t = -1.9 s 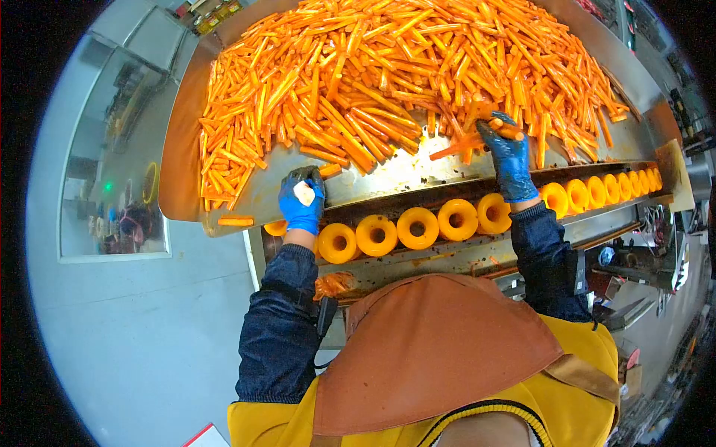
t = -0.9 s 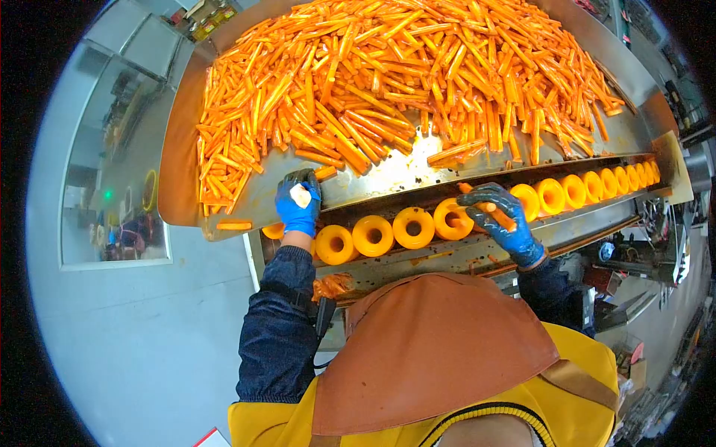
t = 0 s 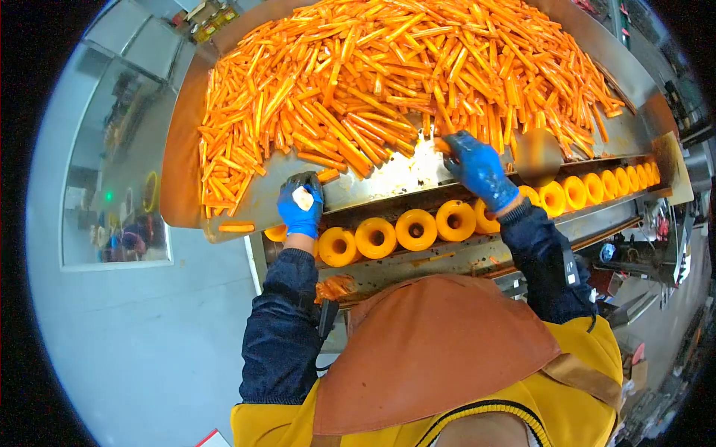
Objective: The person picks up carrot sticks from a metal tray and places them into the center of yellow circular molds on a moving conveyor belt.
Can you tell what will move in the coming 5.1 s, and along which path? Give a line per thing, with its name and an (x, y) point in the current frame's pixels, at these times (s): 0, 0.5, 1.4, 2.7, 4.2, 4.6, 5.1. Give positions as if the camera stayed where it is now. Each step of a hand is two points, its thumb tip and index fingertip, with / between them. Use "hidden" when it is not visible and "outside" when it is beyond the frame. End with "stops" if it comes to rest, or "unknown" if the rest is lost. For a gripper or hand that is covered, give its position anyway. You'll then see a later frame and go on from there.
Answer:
bunch of carrot sticks: (450, 149) (514, 153) (497, 143) (503, 208) (472, 202) hidden hidden
bunch of carrot sticks: hidden hidden hidden hidden (474, 134) (474, 134) (457, 140)
right hand: (449, 154)/(444, 141) (510, 165)/(503, 143) (482, 125)/(501, 130) (486, 210)/(485, 202) (454, 202)/(454, 190) (438, 212)/(433, 196) (473, 146)/(463, 136)

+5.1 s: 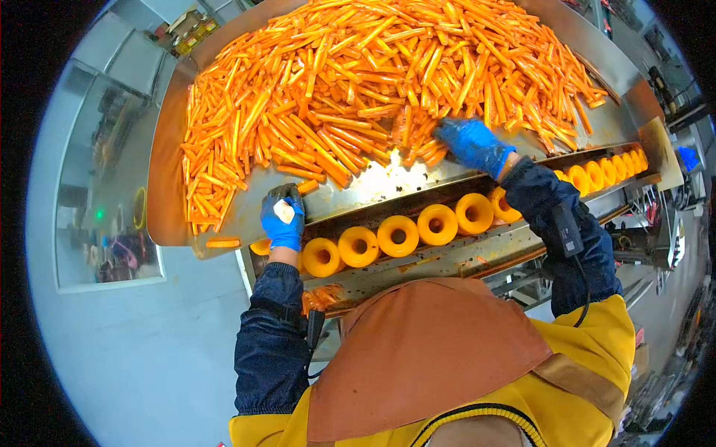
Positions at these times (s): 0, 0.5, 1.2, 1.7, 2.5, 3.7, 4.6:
bunch of carrot sticks: (434, 143) (462, 135) (417, 223) hidden hidden hidden hidden
bunch of carrot sticks: hidden hidden (450, 141) (450, 141) (440, 151) (411, 218) (476, 209)
right hand: (450, 148)/(440, 139) (447, 146)/(446, 138) (410, 220)/(405, 210) (446, 184)/(431, 168) (438, 160)/(439, 148) (415, 224)/(421, 218) (458, 198)/(460, 180)

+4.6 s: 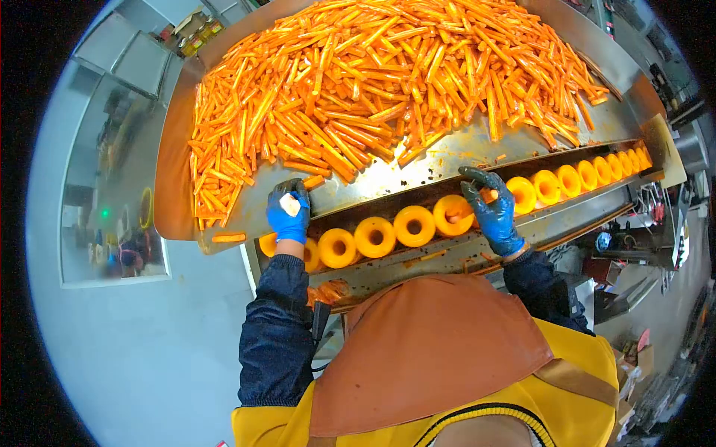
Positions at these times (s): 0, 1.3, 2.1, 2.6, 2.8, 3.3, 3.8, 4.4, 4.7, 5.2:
bunch of carrot sticks: (479, 201) (474, 136) hidden hidden hidden hidden hidden hidden hidden hidden
bunch of carrot sticks: (340, 152) (396, 151) (338, 231) (337, 237) (329, 244) (284, 256) hidden hidden hidden hidden
bunch of carrot sticks: hidden (310, 174) (310, 174) (310, 174) (310, 174) (310, 174) (313, 174) (278, 197) (303, 242) (319, 245)
left hand: (300, 184)/(298, 184) (382, 151)/(390, 141) (350, 236)/(348, 227) (340, 239)/(340, 234) (334, 243)/(332, 230) (306, 245)/(303, 236) (308, 177)/(308, 153) (288, 189)/(284, 179) (321, 250)/(314, 237) (330, 248)/(325, 236)
right hand: (461, 190)/(463, 172) (458, 140)/(454, 129) (404, 235)/(400, 213) (436, 216)/(431, 202) (464, 176)/(460, 167) (481, 156)/(477, 147) (476, 138)/(475, 131) stops

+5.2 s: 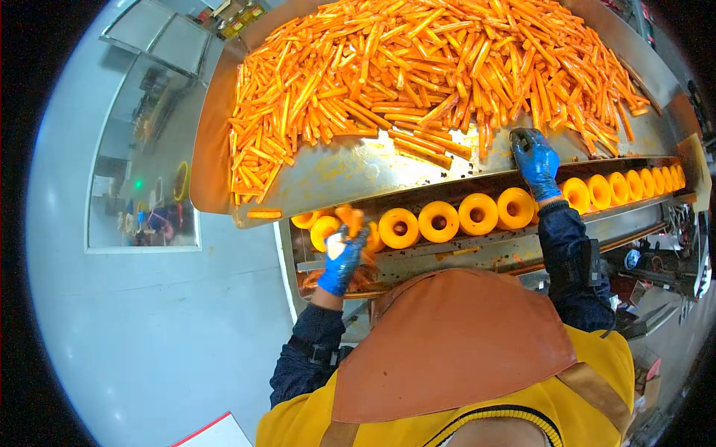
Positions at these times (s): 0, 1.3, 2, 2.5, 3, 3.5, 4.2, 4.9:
bunch of carrot sticks: (354, 229) (376, 231) hidden hidden hidden hidden hidden hidden
bunch of carrot sticks: (426, 149) (426, 149) (426, 149) (434, 148) (360, 148) (350, 226) (377, 230) hidden
left hand: (364, 232)/(361, 221) (376, 239)/(376, 242) (370, 219)/(371, 208) (429, 150)/(434, 140) (373, 147)/(375, 151) (357, 218)/(360, 213) (389, 230)/(390, 221) (277, 179)/(274, 184)

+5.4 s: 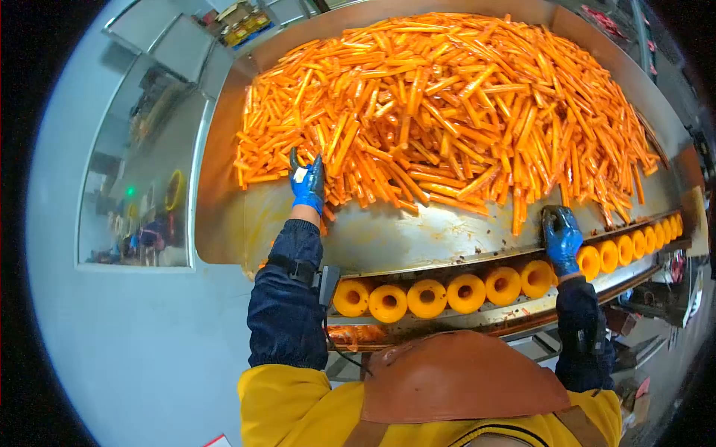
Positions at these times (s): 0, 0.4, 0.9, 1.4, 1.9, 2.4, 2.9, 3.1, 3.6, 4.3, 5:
heap of carrot sticks: (330, 162) (396, 155) (412, 171) (394, 202) stops
bunch of carrot sticks: hidden hidden (574, 167) (571, 168) (585, 225) (548, 281) (523, 284) (519, 273) (509, 274) (474, 283) hidden
bunch of carrot sticks: hidden hidden hidden hidden hidden hidden hidden hidden hidden (500, 220) (491, 203)
left hand: (319, 159)/(297, 151) (385, 158)/(373, 148) (424, 184)/(404, 168) (388, 240)/(378, 219) stops
right hand: (548, 216)/(551, 209) (548, 217)/(551, 210) (566, 156)/(570, 150) (563, 154)/(561, 143) (591, 222)/(579, 208) (549, 283)/(542, 273) (530, 297)/(532, 283) (526, 290)/(528, 271) (515, 288)/(518, 272) (483, 300)/(485, 288) (488, 209)/(494, 196)

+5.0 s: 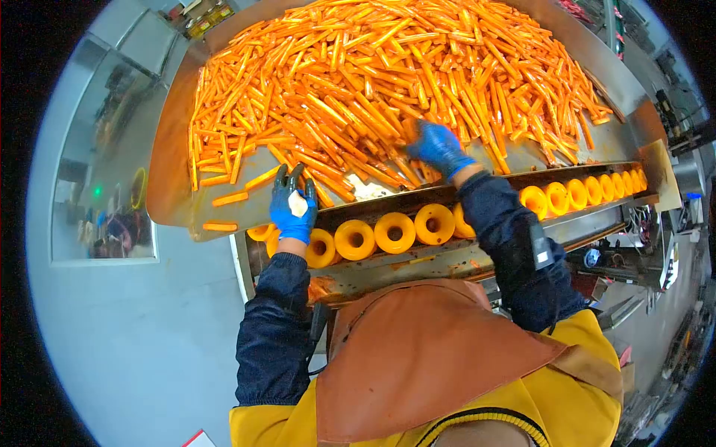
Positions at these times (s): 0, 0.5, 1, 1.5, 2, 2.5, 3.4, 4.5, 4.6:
bunch of carrot sticks: (412, 141) (440, 211) hidden hidden hidden hidden hidden hidden hidden
bunch of carrot sticks: hidden (444, 138) (444, 138) (455, 153) (404, 225) (367, 227) hidden hidden hidden
bunch of carrot sticks: hidden hidden hidden hidden (445, 165) (445, 165) (454, 151) hidden hidden
right hand: (406, 143)/(413, 132) (423, 202)/(420, 188) (424, 155)/(431, 135) (449, 156)/(443, 139) (396, 224)/(391, 221) (352, 227)/(346, 215) (459, 157)/(463, 143) (359, 132)/(364, 117) (356, 119)/(362, 96)

